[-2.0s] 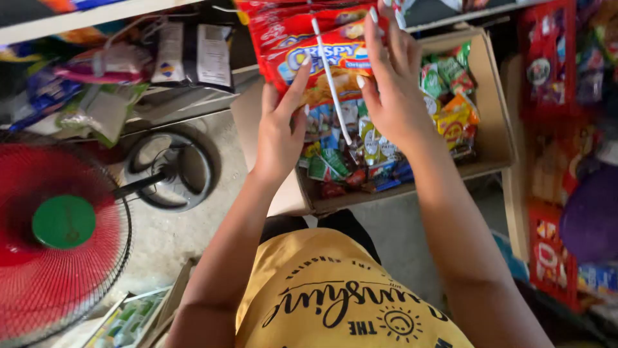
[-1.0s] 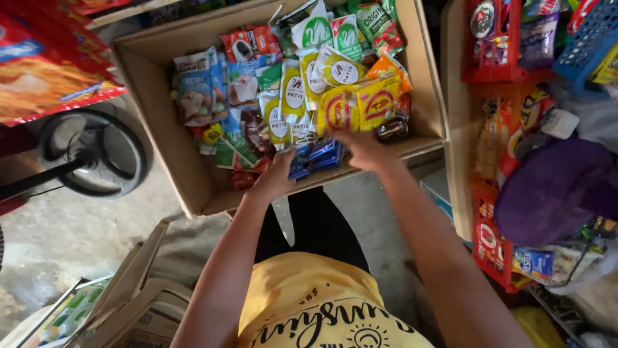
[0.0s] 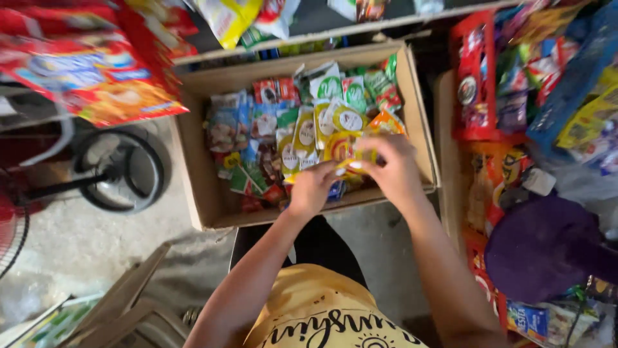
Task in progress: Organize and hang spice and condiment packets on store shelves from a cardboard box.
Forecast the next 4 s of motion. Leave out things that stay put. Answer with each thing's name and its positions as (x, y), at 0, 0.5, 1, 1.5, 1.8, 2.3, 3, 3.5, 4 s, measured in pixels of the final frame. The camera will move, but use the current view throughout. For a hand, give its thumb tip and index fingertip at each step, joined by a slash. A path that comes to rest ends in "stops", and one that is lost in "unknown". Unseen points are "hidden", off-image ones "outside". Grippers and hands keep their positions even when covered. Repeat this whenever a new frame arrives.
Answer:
yellow packet with red logo: (355, 155) (241, 211) (40, 276) (35, 243) (87, 208) (104, 118) (104, 95) stops
yellow packet with red logo: (338, 149) (338, 149) (338, 149) (338, 149) (338, 149) (338, 149) (338, 149) (323, 155) (323, 152)
left hand: (336, 178)/(337, 173) (235, 172)/(245, 165) (112, 210)/(89, 193) (85, 190)/(49, 156) (122, 178)/(92, 139) (137, 122)/(92, 67) (225, 179)/(217, 153) (289, 165)/(283, 155) (303, 167)/(299, 159)
right hand: (357, 163)/(363, 145) (314, 153)/(313, 147) (187, 165)/(160, 156) (152, 154)/(123, 130) (172, 146)/(144, 117) (176, 93)/(123, 25) (326, 180)/(331, 152) (348, 172)/(362, 157) (348, 162)/(346, 155)

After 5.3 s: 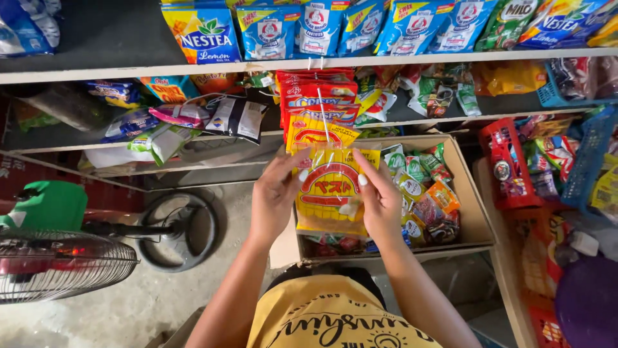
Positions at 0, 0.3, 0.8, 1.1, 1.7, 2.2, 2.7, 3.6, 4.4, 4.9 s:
yellow packet with red logo: (333, 191) (330, 192) (325, 163) (315, 140) (333, 151) stops
orange prawn crackers packet: (437, 202) (437, 202) (437, 202) (437, 202) (437, 202) (411, 214) (419, 214) (391, 198) (349, 173) (333, 155)
left hand: (301, 181)/(307, 153) (301, 182)/(305, 153) (324, 187)/(318, 146) (312, 170)/(312, 135) (310, 218)/(304, 192) (383, 229)/(385, 212) (387, 232)/(385, 227) (357, 200)/(353, 186) (323, 168)/(329, 149) (312, 165)/(319, 143)
right hand: (360, 176)/(356, 154) (357, 175)/(353, 152) (335, 162)/(347, 127) (320, 162)/(332, 127) (403, 237)/(417, 212) (408, 240)/(407, 234) (425, 224)/(420, 221) (418, 185)/(429, 175) (379, 158)/(367, 144) (348, 177)/(356, 145)

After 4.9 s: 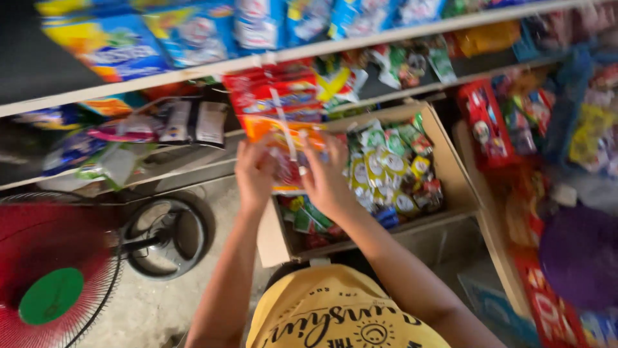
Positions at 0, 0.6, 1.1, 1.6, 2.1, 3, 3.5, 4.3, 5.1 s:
white wire display hook: hidden hidden hidden hidden hidden (340, 214) (342, 193) (70, 255) (31, 130)
bunch of blue Nestea sachets: (387, 217) (387, 217) (377, 224) (405, 198) (422, 172) stops
small stack of blue sachets: hidden hidden (356, 242) (350, 235) (327, 239) (293, 232) hidden hidden hidden
left hand: (270, 161)/(271, 136) (246, 189)/(238, 187) (361, 251)/(352, 231) (353, 252)/(352, 222) (317, 239)/(315, 233) (324, 237)/(314, 215) (322, 225)/(332, 222) (130, 236)/(150, 230) (62, 162)/(72, 140)
right hand: (309, 169)/(309, 135) (402, 211)/(412, 187) (380, 228)/(368, 212) (413, 204)/(417, 194) (385, 199)/(387, 180) (347, 218)/(343, 217) (364, 166)/(355, 165) (150, 176)/(125, 149) (137, 165)/(132, 158)

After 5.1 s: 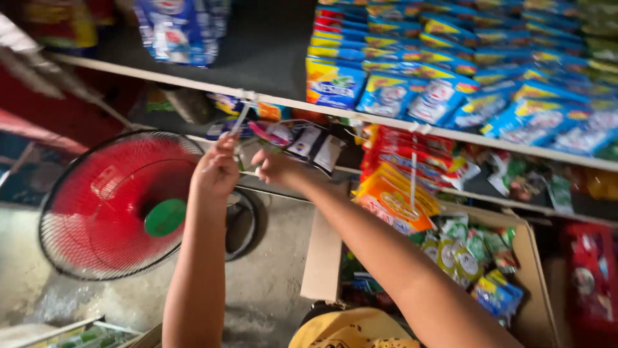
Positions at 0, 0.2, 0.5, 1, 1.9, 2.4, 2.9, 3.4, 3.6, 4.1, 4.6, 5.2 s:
red Crispy Fry packets: (410, 159) (410, 159) (410, 159) (404, 176) (616, 298) outside outside outside stops
yellow packet with red logo: (401, 176) (401, 176) (401, 176) (393, 197) hidden hidden hidden outside stops
yellow packet with red logo: (398, 185) (398, 185) (398, 185) (382, 200) hidden hidden hidden outside stops
orange prawn crackers packet: (394, 205) (394, 205) (394, 205) (379, 217) (586, 333) outside outside outside stops
white wire display hook: (413, 174) (413, 174) (413, 174) (407, 196) outside outside outside outside stops
white wire display hook: (238, 124) (221, 141) (221, 141) (221, 141) (221, 141) (221, 141) (221, 141) (221, 141) (221, 141) (221, 141) (258, 137) (460, 217)
left hand: (219, 145)/(232, 133) (229, 154)/(243, 152) (318, 218)/(327, 218) (397, 222)/(402, 230) (578, 341)/outside outside outside outside (486, 239)/(494, 239) (272, 184)/(242, 174) (240, 180)/(237, 166) (420, 262)/(438, 251)
right hand: (258, 170)/(256, 163) (291, 235)/(289, 230) (414, 257)/(405, 254) (397, 194)/(391, 198) (582, 307)/(566, 300) outside outside outside outside (345, 187)/(339, 179) (253, 139)/(246, 142) (434, 213)/(427, 209)

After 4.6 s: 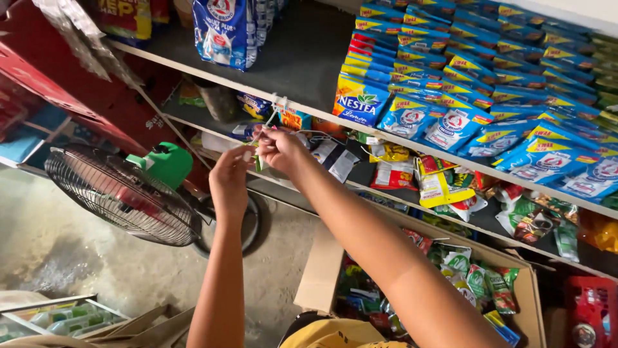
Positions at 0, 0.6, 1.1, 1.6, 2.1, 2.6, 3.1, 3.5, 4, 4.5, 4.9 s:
white wire display hook: (267, 124) (448, 227) (573, 243) (559, 242) (536, 235) stops
yellow Patis fish sauce pouch: hidden hidden hidden hidden (413, 280) (370, 279) (393, 303) (419, 316) (505, 337) (524, 332) (520, 305)
left hand: (244, 161)/(243, 147) (406, 269)/(425, 261) (507, 282)/(538, 273) (497, 280)/(519, 271) (394, 280)/(401, 265) (359, 296)/(354, 277) (372, 306)/(368, 287) (406, 286)/(410, 281) (483, 282)/(494, 269) (492, 275)/(505, 263) (486, 256)/(502, 233)
right hand: (265, 127)/(258, 129) (430, 226)/(424, 222) (522, 229)/(513, 225) (503, 228)/(493, 226) (410, 311)/(407, 306) (361, 300)/(357, 303) (383, 327)/(387, 318) (407, 343)/(409, 332) (439, 316)/(439, 303) (450, 302)/(444, 292) (451, 275)/(442, 273)

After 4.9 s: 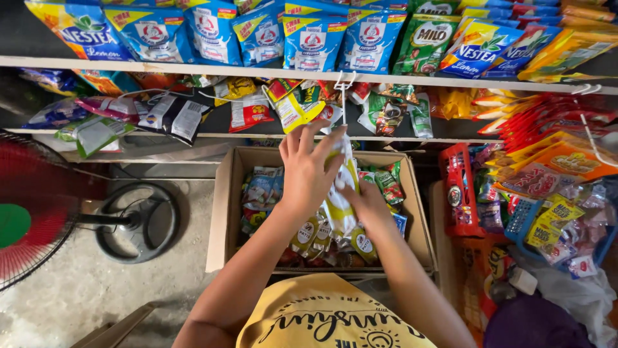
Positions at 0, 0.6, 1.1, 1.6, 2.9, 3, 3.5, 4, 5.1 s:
yellow Patis fish sauce pouch: (342, 189) (343, 103) (337, 103) (337, 103) (337, 103) (337, 103) (337, 103) (337, 103) hidden
yellow Patis fish sauce pouch: (337, 197) (337, 197) (337, 197) (331, 211) (324, 211) (329, 209) (336, 207) (342, 164) (267, 150)
yellow Patis fish sauce pouch: (356, 198) (356, 198) (356, 198) (356, 198) (356, 198) (356, 198) (356, 198) hidden (338, 223)
left hand: (342, 157)/(343, 129) (335, 121)/(342, 83) (322, 229)/(316, 214) (321, 247)/(316, 240) (302, 192)/(301, 176) (317, 190)/(320, 168) (341, 170)/(341, 155) (344, 147)/(345, 115) (318, 233)/(314, 219)
right hand: (340, 187)/(337, 189) (338, 123)/(334, 121) (353, 242)/(353, 240) (326, 243)/(330, 241) (324, 244)/(330, 208) (327, 242)/(334, 208) (328, 239)/(334, 209) (335, 192)/(338, 169) (349, 231)/(350, 220)

